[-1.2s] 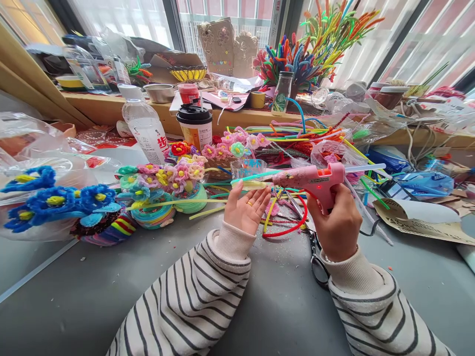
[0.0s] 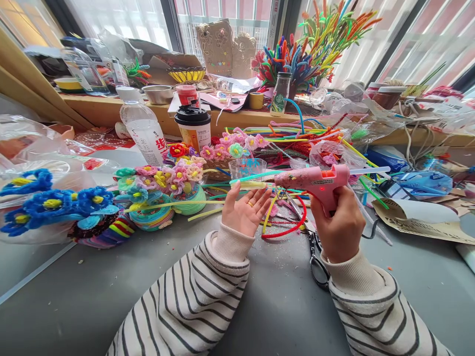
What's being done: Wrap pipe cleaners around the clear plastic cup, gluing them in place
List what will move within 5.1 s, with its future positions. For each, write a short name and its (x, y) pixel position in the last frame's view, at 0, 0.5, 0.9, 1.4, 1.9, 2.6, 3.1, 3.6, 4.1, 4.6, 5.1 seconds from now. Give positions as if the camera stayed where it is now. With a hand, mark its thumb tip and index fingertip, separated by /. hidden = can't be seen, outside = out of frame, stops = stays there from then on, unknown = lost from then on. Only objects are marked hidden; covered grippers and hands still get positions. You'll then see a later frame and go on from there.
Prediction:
pink hot glue gun: (320, 182) (320, 182) (321, 182) (322, 182) (322, 181) (323, 181) (371, 181) (404, 223) (415, 237) stops
teal pipe cleaner: (254, 177) (254, 177) (254, 176) (255, 175) (256, 175) (257, 175) (274, 172) (276, 177) (275, 182) (263, 184) (262, 183)
right hand: (313, 196)/(326, 187) (314, 196)/(326, 189) (315, 196)/(327, 190) (315, 196)/(327, 189) (316, 195)/(327, 188) (312, 196)/(329, 189) (341, 192)/(367, 192) (389, 229)/(405, 237) (360, 187)/(366, 173) (295, 184)/(296, 192) (289, 187)/(292, 194)

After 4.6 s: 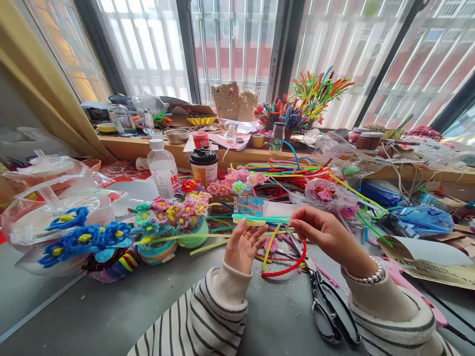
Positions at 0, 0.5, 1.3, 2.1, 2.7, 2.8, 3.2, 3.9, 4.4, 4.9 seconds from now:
clear plastic cup with blue print: (250, 210) (255, 211) (261, 212) (263, 219) (269, 218) (269, 217) (270, 218) (275, 228) (280, 221) (359, 200)
teal pipe cleaner: (263, 220) (263, 219) (266, 224) (266, 240) (266, 234) (267, 233) (267, 228) (270, 243) (275, 235) (353, 206)
left hand: (247, 219)/(252, 221) (247, 219)/(261, 220) (250, 220)/(270, 223) (245, 228)/(273, 225) (247, 225)/(279, 228) (247, 224)/(280, 230) (252, 220)/(280, 233) (247, 226)/(285, 240) (251, 219)/(289, 244) (279, 241)/(276, 245)
right hand: (291, 223)/(294, 229) (287, 224)/(291, 230) (291, 232)/(298, 237) (296, 245)/(300, 251) (293, 236)/(292, 212) (292, 235)/(288, 203) (290, 235)/(283, 210) (298, 249)/(296, 238) (296, 243)/(298, 238) (374, 217)/(374, 212)

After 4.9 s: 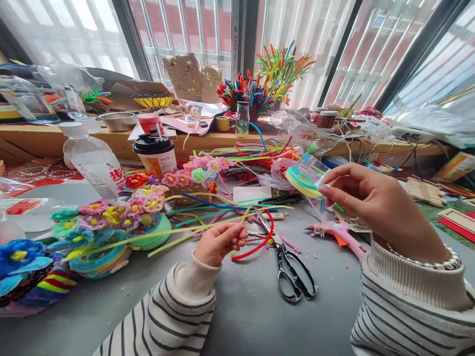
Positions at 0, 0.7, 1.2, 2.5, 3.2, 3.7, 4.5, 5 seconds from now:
clear plastic cup with blue print: (310, 176) (268, 190) (251, 197) (244, 200) stops
teal pipe cleaner: (304, 183) (265, 197) (249, 205) (239, 215) (248, 219) stops
left hand: (242, 227)/(241, 231) (236, 197)/(243, 202) (238, 212)/(248, 202) (233, 213)/(238, 195) (243, 219)/(239, 197) (243, 220)/(238, 197) (245, 220)/(239, 197) (247, 222)/(238, 197)
right hand: (321, 190)/(322, 186) (283, 203)/(286, 199) (265, 211)/(268, 205) (259, 219)/(260, 215) (257, 211)/(258, 209) (256, 214)/(258, 211) (253, 209)/(256, 214) (254, 207)/(252, 211)

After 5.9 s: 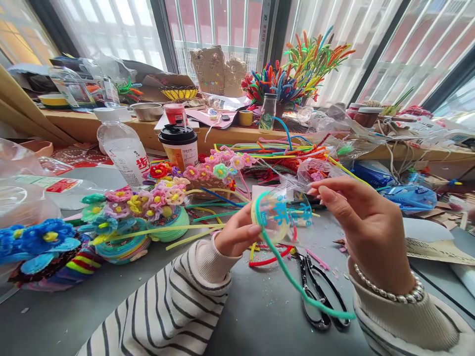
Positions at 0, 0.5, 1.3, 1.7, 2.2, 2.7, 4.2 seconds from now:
clear plastic cup with blue print: (281, 213) (287, 236) (285, 227) (284, 227) (283, 226) (278, 222) (268, 204)
teal pipe cleaner: (269, 242) (260, 254) (253, 240) (252, 243) (249, 244) (240, 236) (245, 237)
left hand: (261, 230)/(273, 205) (264, 233)/(293, 232) (251, 219)/(283, 212) (252, 216)/(281, 210) (253, 214)/(282, 210) (248, 207)/(282, 209) (249, 199)/(266, 197)
right hand: (320, 194)/(311, 192) (312, 207)/(303, 202) (309, 201)/(304, 203) (308, 201)/(308, 209) (307, 203)/(312, 215) (312, 201)/(298, 201) (301, 200)/(288, 182)

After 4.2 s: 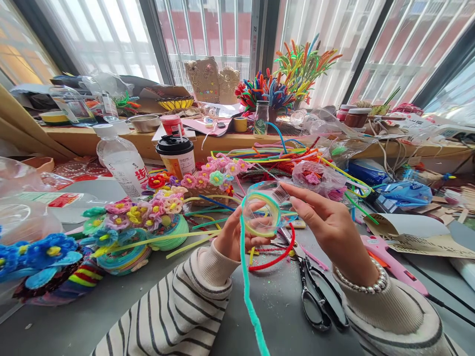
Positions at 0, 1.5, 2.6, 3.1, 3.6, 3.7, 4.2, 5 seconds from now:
clear plastic cup with blue print: (263, 209) (261, 199) (269, 217) (273, 218) (274, 219) stops
teal pipe cleaner: (243, 242) (263, 232) (266, 233) (262, 231) (263, 232) (264, 232) (269, 238) (268, 252)
left hand: (245, 205)/(263, 202) (254, 217)/(242, 191) (270, 240)/(258, 208) (271, 245)/(257, 203) (273, 249)/(259, 204) (273, 249)/(259, 204) (277, 255)/(258, 200) (275, 250)/(272, 204)
right hand: (293, 203)/(280, 187) (291, 215)/(285, 183) (283, 225)/(277, 217) (284, 248)/(274, 212) (286, 259)/(274, 213) (287, 260)/(274, 213) (281, 242)/(278, 208) (295, 206)/(290, 189)

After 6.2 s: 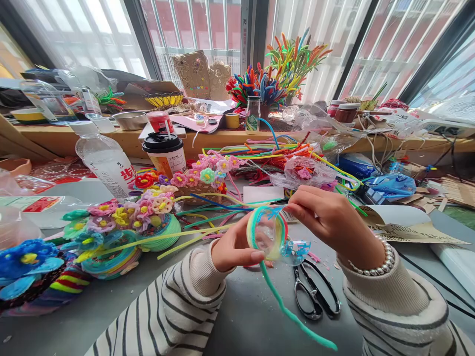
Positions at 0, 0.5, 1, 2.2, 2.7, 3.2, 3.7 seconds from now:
clear plastic cup with blue print: (275, 237) (278, 243) (276, 243) (235, 192) (244, 200) (261, 204) (261, 208)
teal pipe cleaner: (260, 260) (260, 269) (260, 269) (212, 204) (216, 209) (266, 238) (266, 238)
left hand: (262, 259)/(273, 225) (263, 270)/(278, 230) (263, 266)/(280, 230) (218, 196)/(252, 200) (224, 200)/(258, 211) (259, 225)/(261, 206) (259, 229)/(260, 206)
right hand: (286, 208)/(293, 215) (286, 214)/(305, 230) (281, 211)/(308, 227) (293, 185)/(277, 171) (274, 197)/(265, 180) (267, 215)/(268, 176) (264, 212)/(264, 187)

